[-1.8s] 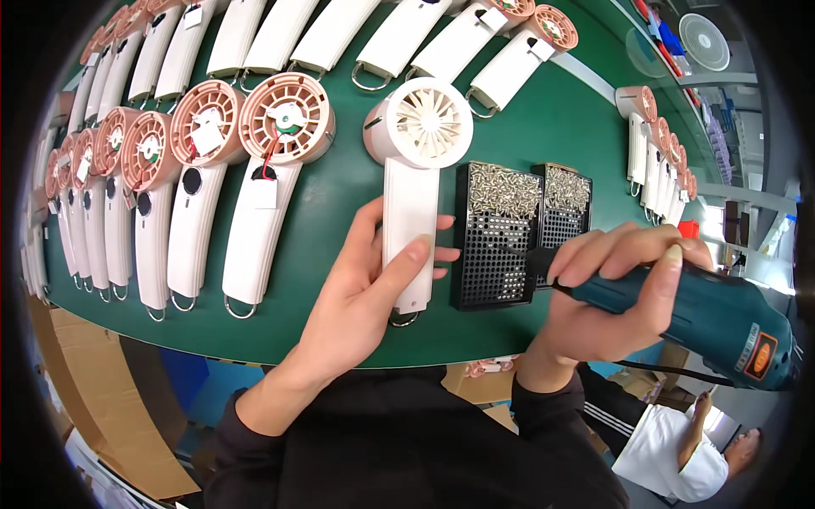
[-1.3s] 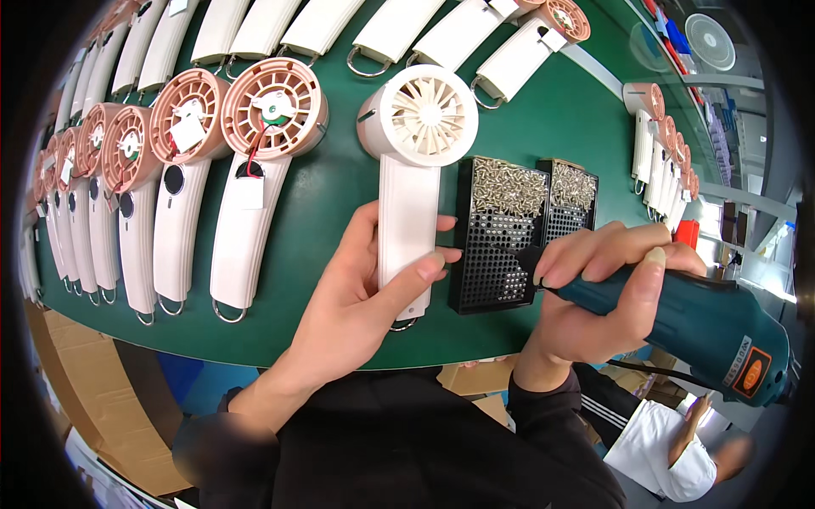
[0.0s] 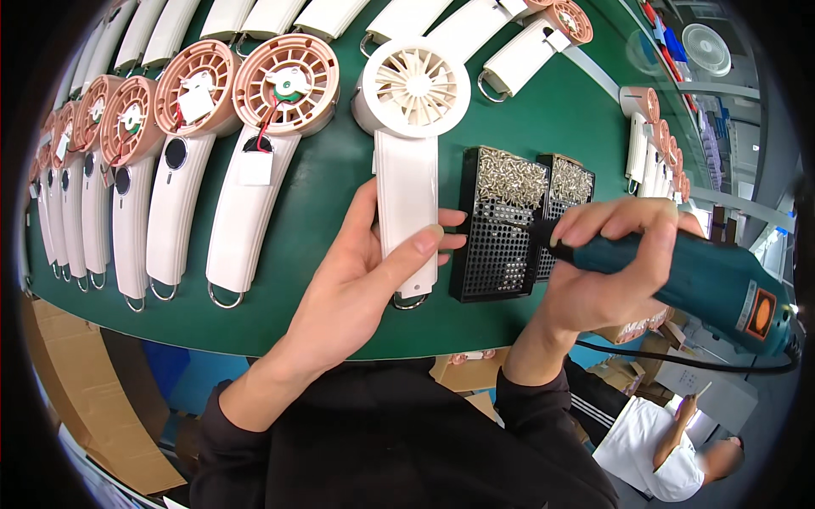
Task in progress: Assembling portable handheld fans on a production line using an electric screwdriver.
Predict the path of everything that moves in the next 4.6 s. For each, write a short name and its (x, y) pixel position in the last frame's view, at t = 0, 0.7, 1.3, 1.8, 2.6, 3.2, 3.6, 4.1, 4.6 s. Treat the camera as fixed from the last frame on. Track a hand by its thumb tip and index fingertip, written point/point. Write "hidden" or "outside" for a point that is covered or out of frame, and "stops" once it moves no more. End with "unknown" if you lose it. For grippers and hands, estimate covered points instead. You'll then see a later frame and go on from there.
teal electric screwdriver: (681, 274) (615, 418) (568, 430) (551, 435) (675, 305) (680, 328) (634, 430) (649, 447) (525, 375)
white and pink handheld fan: (407, 165) (406, 164) (413, 161) (411, 167) (391, 276) (394, 280) (404, 281) (400, 274) (394, 248)
left hand: (428, 228)/(421, 176) (432, 226)/(422, 182) (436, 226)/(424, 181) (436, 231)/(424, 183) (329, 329)/(346, 268) (336, 337)/(409, 281) (341, 332)/(415, 282) (346, 335)/(414, 280) (363, 328)/(383, 271)
right hand: (673, 215)/(647, 215) (650, 468)/(680, 398) (579, 481)/(628, 421) (552, 481)/(611, 412) (678, 264)/(683, 245) (719, 314)/(727, 277) (682, 461)/(719, 387) (504, 387)/(606, 357) (432, 321)/(507, 297)

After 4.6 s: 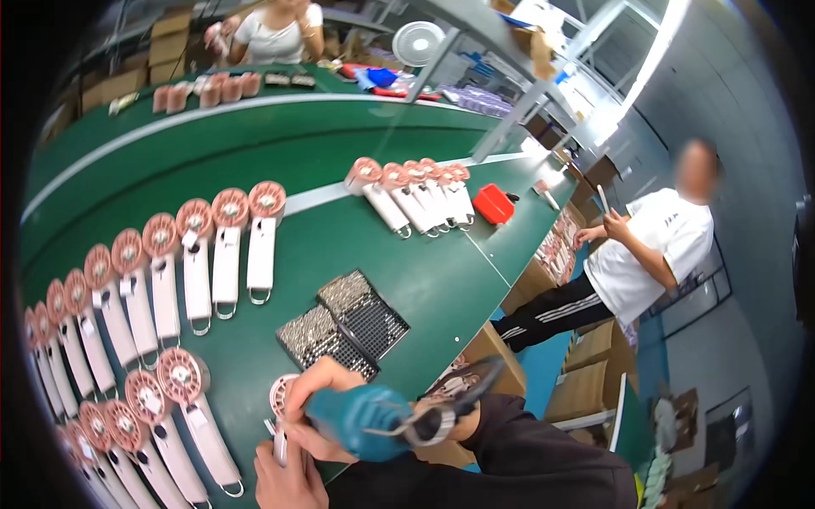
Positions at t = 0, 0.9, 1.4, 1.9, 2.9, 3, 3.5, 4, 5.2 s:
teal electric screwdriver: (357, 420) (277, 404) (276, 409) (276, 420) (278, 421) (272, 424) (308, 426) (391, 415) (447, 316)
white and pink handheld fan: (283, 414) hidden hidden hidden hidden hidden hidden (295, 417) (291, 433)
left hand: (309, 462)/(286, 427) (306, 459)/(281, 436) (306, 458)/(283, 438) (303, 460)/(280, 436) (306, 458)/(284, 442) (305, 459)/(281, 443) (311, 459)/(291, 449) (314, 459)/(299, 416) (303, 466)/(295, 428)
right hand: (290, 430)/(293, 400) (270, 438)/(257, 405) (270, 436)/(276, 403) (273, 446)/(274, 408) (278, 440)/(278, 405) (272, 444)/(268, 405) (284, 449)/(281, 403) (301, 439)/(316, 406) (412, 304)/(410, 289)

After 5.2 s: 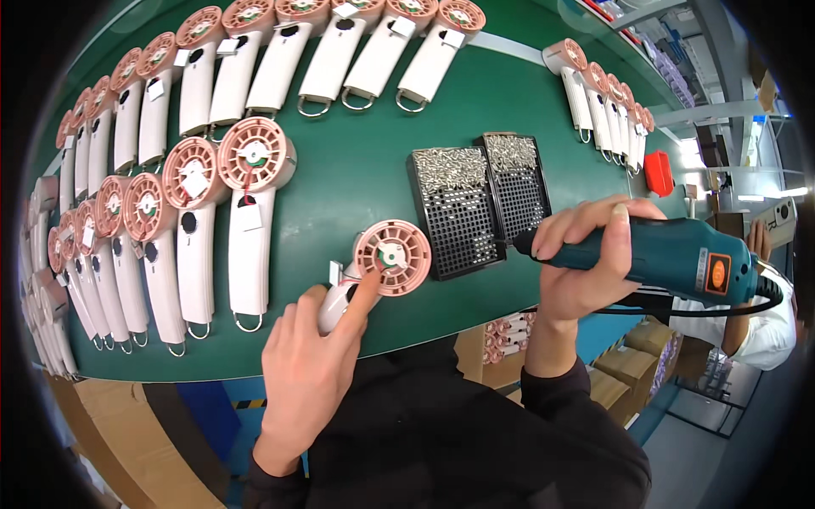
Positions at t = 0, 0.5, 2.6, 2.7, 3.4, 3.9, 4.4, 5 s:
teal electric screwdriver: (649, 255) (638, 229) (654, 278) (662, 255) (666, 209) (658, 208) (656, 204) (629, 316)
white and pink handheld fan: (363, 280) (369, 279) (350, 302) (354, 298) (365, 294) stops
left hand: (351, 324)/(374, 278) (351, 330)/(374, 281) (342, 343)/(380, 287) (341, 343)/(377, 288) (350, 340)/(364, 291) (345, 343)/(358, 291) (346, 343)/(361, 289) (346, 343)/(382, 289)
right hand: (622, 214)/(627, 196) (592, 192)/(599, 181) (686, 255)/(691, 207) (674, 225)/(671, 192) (646, 173)/(638, 167) (640, 172)/(631, 171) (635, 169)/(625, 176) (691, 329)/(691, 250)

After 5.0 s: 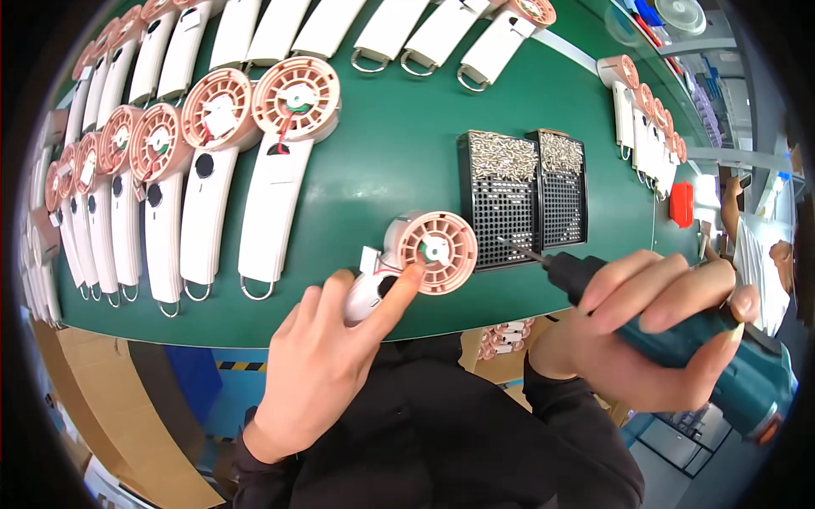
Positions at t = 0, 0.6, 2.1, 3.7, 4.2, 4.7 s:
teal electric screwdriver: (681, 341) (655, 282) (718, 412) hidden hidden hidden
white and pink handheld fan: (401, 274) (406, 272) (575, 71) (547, 59) stops
left hand: (360, 324)/(414, 271) (356, 324)/(413, 269) (523, 134)/(574, 99) (681, 320)/(648, 297) (626, 211)/(587, 206) (683, 228)/(657, 220)
right hand: (728, 362)/(745, 290) (614, 242)/(635, 204) (697, 492)/(711, 478) unknown

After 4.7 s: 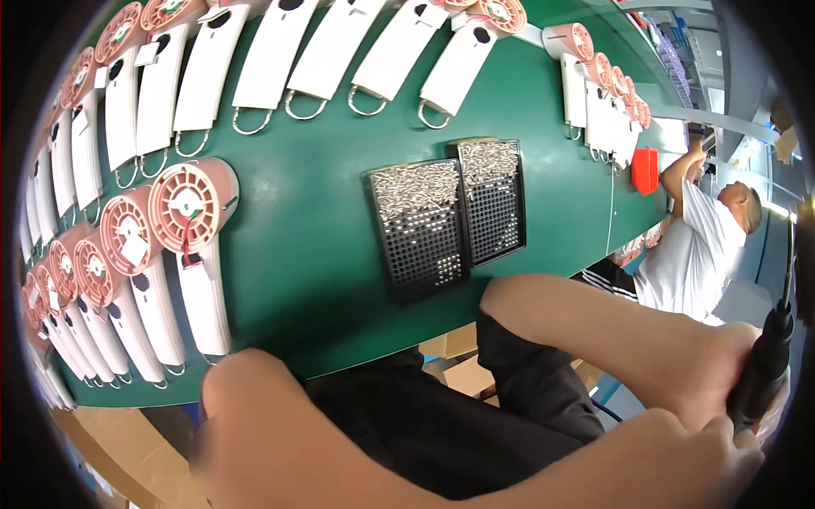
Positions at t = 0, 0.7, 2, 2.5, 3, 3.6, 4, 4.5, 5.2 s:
teal electric screwdriver: (764, 375) (773, 299) (757, 330) (753, 290) (750, 239) (758, 296) (738, 345) (673, 274) (633, 235)
white and pink handheld fan: hidden hidden hidden hidden hidden hidden hidden (103, 445) (308, 282)
left hand: (589, 361)/(564, 336) (654, 156)/(624, 149) (489, 267)/(514, 221) (452, 298)/(457, 272) (474, 271)/(471, 258) (82, 340)/(67, 345) (61, 363)/(54, 365) (160, 468)/(133, 427) (367, 299)/(329, 251)

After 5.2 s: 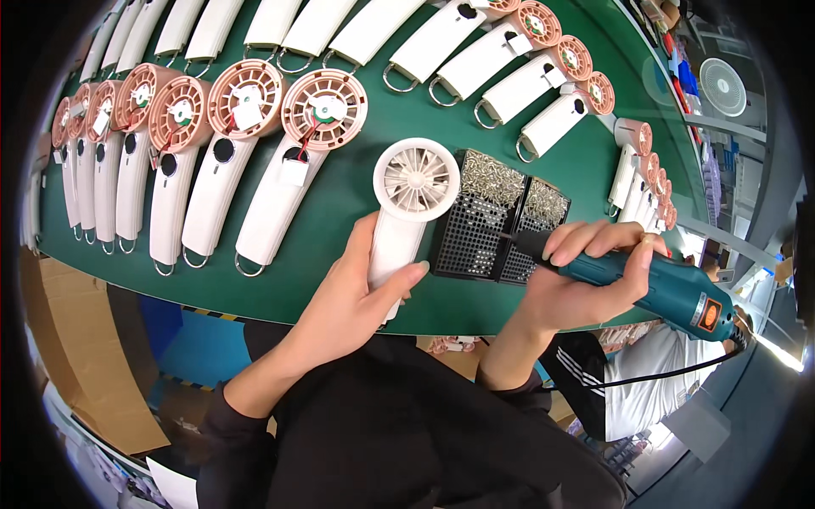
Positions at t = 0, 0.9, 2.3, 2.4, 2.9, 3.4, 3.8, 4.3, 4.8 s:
teal electric screwdriver: (643, 280) (620, 286) (620, 353) (621, 325) (620, 297) (606, 330) (606, 331) (608, 331) (546, 425)
white and pink handheld fan: (402, 227) (396, 204) (394, 208) (397, 208) (400, 206) (403, 204) (403, 201) (403, 204) (395, 206)
left hand: (421, 270)/(397, 221) (407, 272)/(391, 197) (412, 260)/(400, 197) (415, 258)/(400, 195) (406, 258)/(391, 195) (406, 260)/(395, 195) (406, 262)/(393, 195) (407, 263)/(397, 194) (411, 259)/(400, 194)
right hand: (651, 248)/(647, 228) (604, 241)/(616, 229) (631, 318)/(648, 291) (628, 290)/(640, 268) (641, 279)/(621, 267) (599, 293)/(611, 281) (597, 292)/(609, 284) (601, 291)/(613, 283) (547, 438)/(580, 398)

